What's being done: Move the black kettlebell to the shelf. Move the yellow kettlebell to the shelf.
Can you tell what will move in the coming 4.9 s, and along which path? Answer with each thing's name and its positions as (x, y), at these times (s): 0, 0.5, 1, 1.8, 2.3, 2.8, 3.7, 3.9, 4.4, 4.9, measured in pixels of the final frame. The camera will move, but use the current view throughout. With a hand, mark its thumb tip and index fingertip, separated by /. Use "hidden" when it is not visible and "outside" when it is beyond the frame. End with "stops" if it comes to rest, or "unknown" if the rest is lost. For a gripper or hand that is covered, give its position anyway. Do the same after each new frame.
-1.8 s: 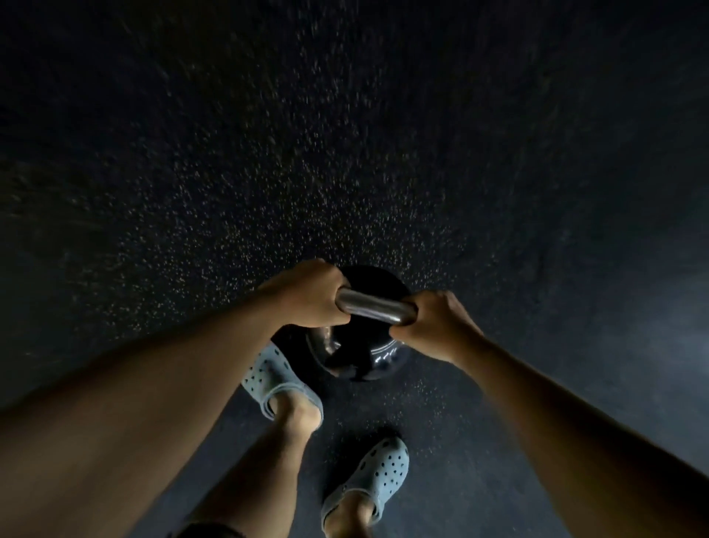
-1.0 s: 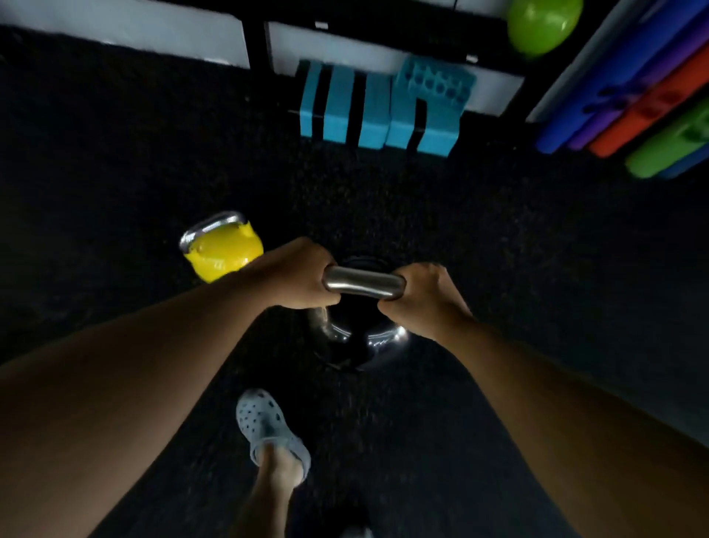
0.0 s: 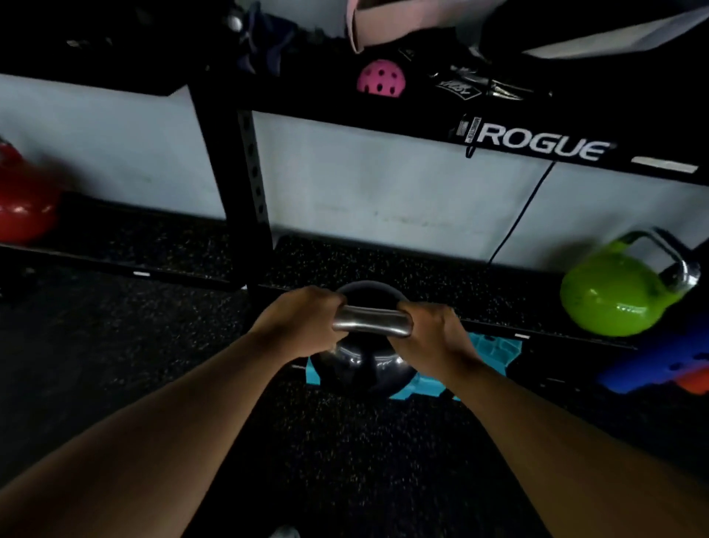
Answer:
black kettlebell: (366, 338) (340, 251) (344, 248) (332, 243) stops
yellow kettlebell: outside outside outside outside outside outside outside (104, 537) (105, 344) (154, 247)
left hand: (344, 320)/(339, 313) (322, 231)/(323, 224) (335, 204)/(333, 204) (268, 268)/(265, 246) outside outside outside outside (18, 315)/(7, 314) (95, 210)/(96, 204)
right hand: (393, 325)/(392, 324) (354, 235)/(350, 225) (367, 211)/(367, 208) (311, 229)/(305, 205) (149, 447)/(141, 436) outside outside (47, 537)/(74, 522) (60, 311)/(81, 307) (119, 212)/(133, 209)

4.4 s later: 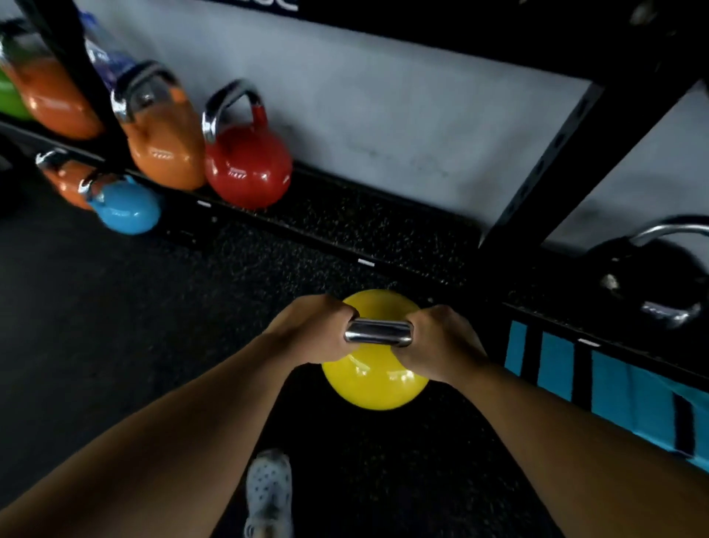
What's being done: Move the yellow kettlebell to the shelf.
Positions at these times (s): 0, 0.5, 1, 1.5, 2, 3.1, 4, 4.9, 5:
yellow kettlebell: (376, 351) (398, 218) (413, 209) (420, 208) (420, 208) hidden hidden hidden hidden
yellow kettlebell: outside outside outside outside outside outside outside (114, 511) (124, 476)
left hand: (354, 329)/(341, 325) (390, 204)/(386, 195) (414, 171)/(414, 164) (425, 168)/(426, 161) (424, 171)/(429, 152) outside outside outside (25, 503)/(26, 499)
right hand: (398, 335)/(408, 329) (422, 212)/(430, 207) (451, 184)/(451, 178) (457, 179)/(460, 174) (461, 178)/(460, 168) outside outside (49, 530)/(69, 513) (80, 472)/(91, 462)

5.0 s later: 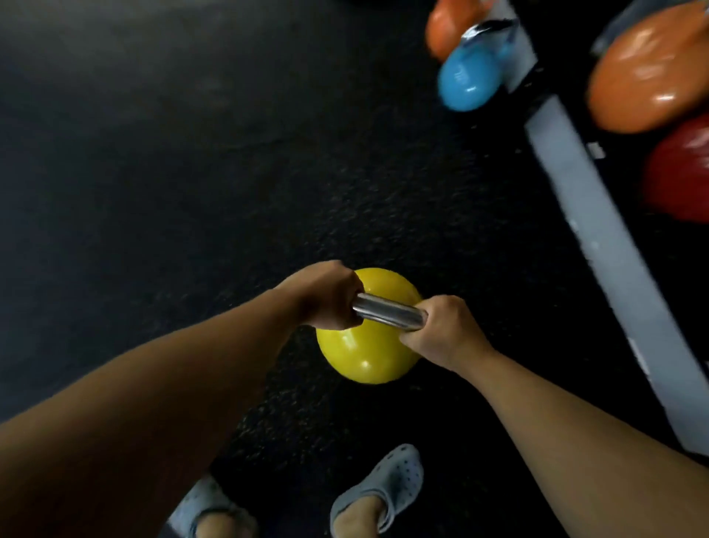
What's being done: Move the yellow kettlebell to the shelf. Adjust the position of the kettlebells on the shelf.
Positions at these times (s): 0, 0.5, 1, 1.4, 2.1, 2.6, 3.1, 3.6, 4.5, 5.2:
yellow kettlebell: (370, 326) outside outside outside outside outside stops
left hand: (370, 314)/(366, 309) outside outside outside outside outside outside outside outside outside
right hand: (418, 334)/(434, 337) outside outside outside outside outside outside outside outside outside

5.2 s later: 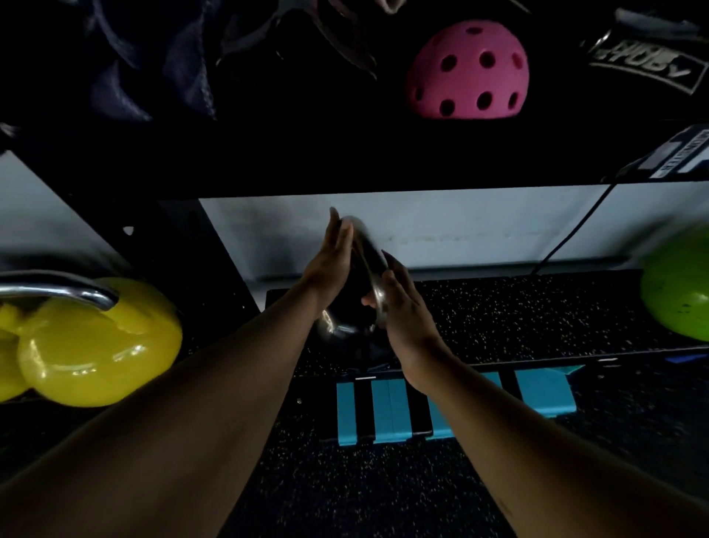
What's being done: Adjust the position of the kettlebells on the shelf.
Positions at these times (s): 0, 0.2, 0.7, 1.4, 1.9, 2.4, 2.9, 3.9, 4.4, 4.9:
yellow kettlebell: (97, 341) (97, 341) (97, 341) (97, 341) (97, 341) (97, 341) (90, 343) (75, 348) (98, 341) (75, 342)
left hand: (344, 224)/(332, 205) (339, 220)/(333, 206) (338, 223)/(335, 207) (339, 223)/(336, 207) (338, 224)/(338, 211) (338, 225)/(336, 213) (292, 299)/(302, 290) outside (21, 266)/(36, 256) (19, 251)/(36, 239)
right hand: (385, 271)/(373, 250) (368, 276)/(361, 252) (367, 274)/(364, 247) (365, 274)/(369, 247) (363, 277)/(365, 248) (363, 272)/(358, 249) (323, 285)/(331, 253) (9, 291)/(50, 270) (30, 288)/(69, 297) (22, 295)/(16, 284)

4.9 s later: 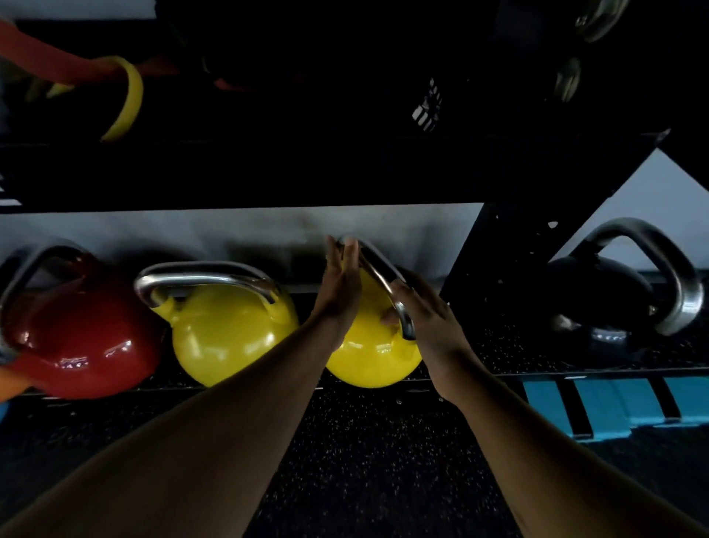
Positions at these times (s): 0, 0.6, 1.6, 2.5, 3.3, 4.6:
yellow kettlebell: (372, 329) (372, 324) (374, 325) (373, 324) (367, 315) (367, 315)
yellow kettlebell: (230, 329) (230, 329) (230, 329) (230, 329) (261, 330) (260, 330)
left hand: (351, 242)/(330, 231) (369, 229)/(371, 229) (367, 235)/(370, 237) (370, 241)/(367, 240) (170, 272)/(140, 260) (198, 239)/(221, 236)
right hand: (397, 283)/(386, 272) (385, 282)/(388, 260) (390, 288)/(390, 263) (385, 282)/(390, 257) (201, 278)/(233, 250) (193, 290)/(210, 264)

